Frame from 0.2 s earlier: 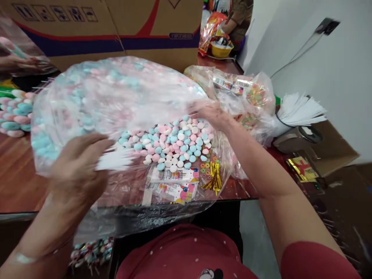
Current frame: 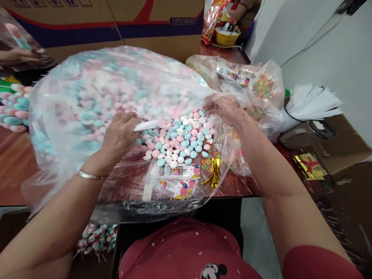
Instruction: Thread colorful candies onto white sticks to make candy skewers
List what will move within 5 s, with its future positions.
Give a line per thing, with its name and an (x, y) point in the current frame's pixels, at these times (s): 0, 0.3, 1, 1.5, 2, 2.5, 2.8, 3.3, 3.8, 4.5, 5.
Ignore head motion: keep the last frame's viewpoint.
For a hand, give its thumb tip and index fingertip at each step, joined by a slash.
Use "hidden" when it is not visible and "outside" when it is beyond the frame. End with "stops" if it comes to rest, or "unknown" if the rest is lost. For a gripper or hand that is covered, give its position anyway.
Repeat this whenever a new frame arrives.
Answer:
bundle of white sticks: (144, 126) (133, 122) (177, 155) (179, 174) (150, 170) (154, 167) (155, 167) (157, 168) (171, 167) stops
white skewer stick: hidden hidden hidden (193, 170) (170, 173) (171, 173) (171, 173) (173, 174) (185, 168) (183, 168) (182, 171)
blue marshmallow: hidden hidden hidden hidden hidden hidden hidden hidden (198, 151) (190, 156) (187, 161)
left hand: (142, 130)/(146, 125) (138, 123)/(140, 125) (187, 154)/(196, 164) (194, 188)/(193, 200) (173, 178)/(175, 177) (173, 178)/(173, 183) (173, 178)/(173, 183) (173, 179)/(174, 183) (180, 181)/(176, 193) stops
right hand: (206, 95)/(204, 101) (215, 120)/(210, 125) (198, 214)/(191, 176) (190, 176)/(189, 182) (203, 156)/(198, 156) (196, 152)/(189, 152) (194, 153)/(190, 150) (194, 156)/(192, 158) (199, 151)/(201, 147) (190, 158)/(190, 152) (192, 164)/(183, 158)

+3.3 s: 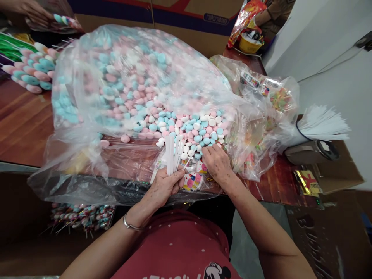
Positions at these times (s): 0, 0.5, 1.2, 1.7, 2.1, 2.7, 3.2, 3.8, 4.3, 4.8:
bundle of white sticks: (172, 156) (184, 158) (184, 157) (184, 160) (181, 161) (179, 159) (180, 158) (188, 161) (188, 162) (177, 158)
white skewer stick: (186, 164) (198, 161) (196, 161) (194, 164) (188, 172) (190, 166) (191, 166) (196, 168) (196, 169) (189, 164)
blue marshmallow: hidden (212, 148) (206, 151) (202, 155) (189, 169) (189, 166) (190, 166) (195, 169) (195, 169) (188, 165)
yellowish gummy ring: hidden hidden hidden hidden hidden hidden hidden (209, 154) (205, 158) (191, 160)
left hand: (188, 169)/(185, 173) (191, 172)/(186, 184) (189, 171)/(185, 183) (188, 174)/(183, 183) (188, 175)/(183, 183) (186, 172)/(181, 182) (187, 173)/(181, 182) (190, 174)/(183, 186) (191, 175)/(183, 187) (186, 171)/(181, 182)
right hand: (205, 153)/(202, 154) (214, 148)/(216, 144) (206, 153)/(206, 147) (205, 159)/(198, 151) (194, 172)/(185, 162) (214, 154)/(213, 157) (211, 162)/(211, 165) (211, 155)/(211, 152) (208, 159)/(205, 156) (213, 155)/(206, 146)

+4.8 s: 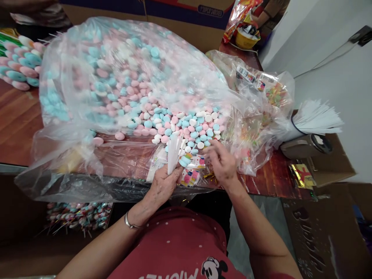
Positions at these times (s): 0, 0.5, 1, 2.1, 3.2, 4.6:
bundle of white sticks: (173, 154) (169, 154) (168, 154) (180, 154) (181, 156) (178, 158)
white and blue marshmallow: hidden hidden hidden (202, 142) hidden (191, 151)
right hand: (209, 151)/(202, 141) (201, 147)/(199, 147) (194, 152)/(190, 152) (203, 143)/(205, 140) unknown

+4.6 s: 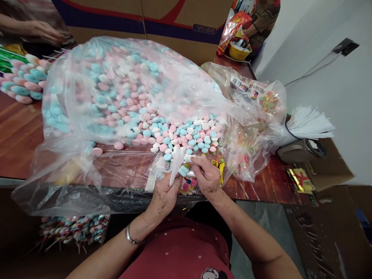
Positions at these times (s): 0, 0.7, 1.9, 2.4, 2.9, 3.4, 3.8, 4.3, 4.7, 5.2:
white and blue marshmallow: (189, 159) (187, 160) (188, 160) (188, 161) (195, 165) stops
green gummy ring: hidden hidden hidden hidden (204, 155) (201, 159) stops
right hand: (194, 165)/(189, 160) (207, 155)/(206, 157) (207, 160)/(205, 163) (208, 162)/(206, 166) (204, 156)/(206, 154) (203, 162)/(198, 158) (202, 163)/(198, 157) (203, 164)/(196, 159) (205, 156)/(204, 156) (205, 159)/(202, 158)

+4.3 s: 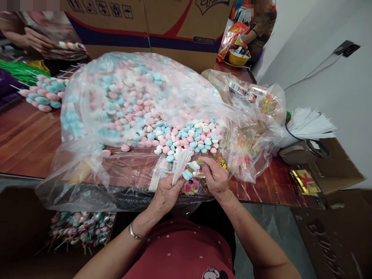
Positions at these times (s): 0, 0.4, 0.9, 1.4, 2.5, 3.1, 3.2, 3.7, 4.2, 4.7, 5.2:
bundle of white sticks: (181, 166) (181, 166) (181, 166) (182, 166) (181, 168) (180, 168) (180, 170) (174, 169) (167, 168) (174, 168) (180, 168)
white and blue marshmallow: (195, 166) (196, 165) (195, 165) (195, 165) (197, 172) (197, 172) (198, 174) (194, 171) (192, 164) (197, 166) (199, 167)
green gummy ring: (199, 162) (202, 161) (201, 161) (200, 162) (202, 170) (203, 169) (205, 171) hidden hidden hidden hidden
green gummy ring: hidden hidden hidden hidden hidden hidden hidden hidden hidden (247, 144) (205, 162)
right hand: (203, 164)/(196, 159) (205, 156)/(204, 156) (205, 159)/(203, 158) (205, 162)/(201, 161) (202, 171)/(199, 167) (203, 171)/(202, 170) (205, 173)/(205, 172) (264, 161)/(260, 157) (246, 147)/(243, 147) (246, 146)/(242, 143) (210, 163)/(205, 159)

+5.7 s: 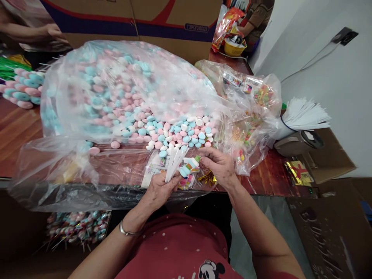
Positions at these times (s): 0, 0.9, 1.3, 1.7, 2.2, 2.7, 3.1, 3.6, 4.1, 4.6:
bundle of white sticks: (174, 164) (166, 163) (168, 161) (166, 161) (166, 161) (166, 161) (171, 161) stops
white skewer stick: (188, 167) (183, 166) (183, 165) (182, 164) (182, 163) (182, 164) (185, 165) stops
yellowish gummy ring: (188, 167) (182, 165) (183, 165) (182, 163) (181, 162) (182, 163) stops
white and blue marshmallow: (192, 163) (187, 161) (186, 160) (185, 159) (185, 158) (185, 158) (188, 160) stops
green gummy ring: (198, 159) (190, 158) (190, 156) (189, 155) (188, 154) (189, 154) (192, 156) stops
blue and pink marshmallow: hidden hidden hidden hidden (207, 148) (201, 153) (204, 148) (200, 151) (193, 152) (194, 150)
right hand: (200, 158)/(196, 154) (210, 137)/(206, 136) (205, 148)/(202, 147) (205, 136)/(200, 135) (208, 148)/(206, 148) (203, 154)/(201, 155) (203, 149)/(207, 147) (199, 150)/(202, 148) (195, 153)/(193, 150) (199, 149)/(195, 144)

